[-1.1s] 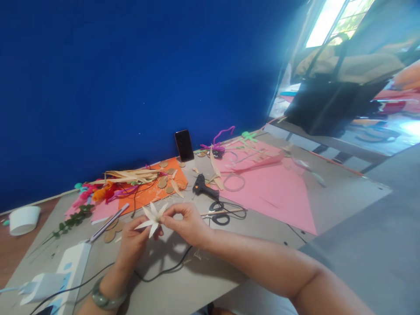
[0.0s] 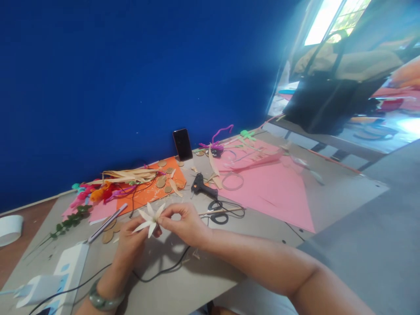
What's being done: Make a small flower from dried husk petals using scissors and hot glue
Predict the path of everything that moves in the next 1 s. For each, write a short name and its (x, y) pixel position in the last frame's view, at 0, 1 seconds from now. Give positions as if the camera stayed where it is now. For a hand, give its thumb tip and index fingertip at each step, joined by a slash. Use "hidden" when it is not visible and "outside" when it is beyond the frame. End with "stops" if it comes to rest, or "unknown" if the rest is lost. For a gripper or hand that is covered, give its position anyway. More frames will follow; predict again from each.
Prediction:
pale husk petal flower: (151, 219) (145, 212)
right hand: (159, 220)/(160, 227) (162, 218)/(155, 218)

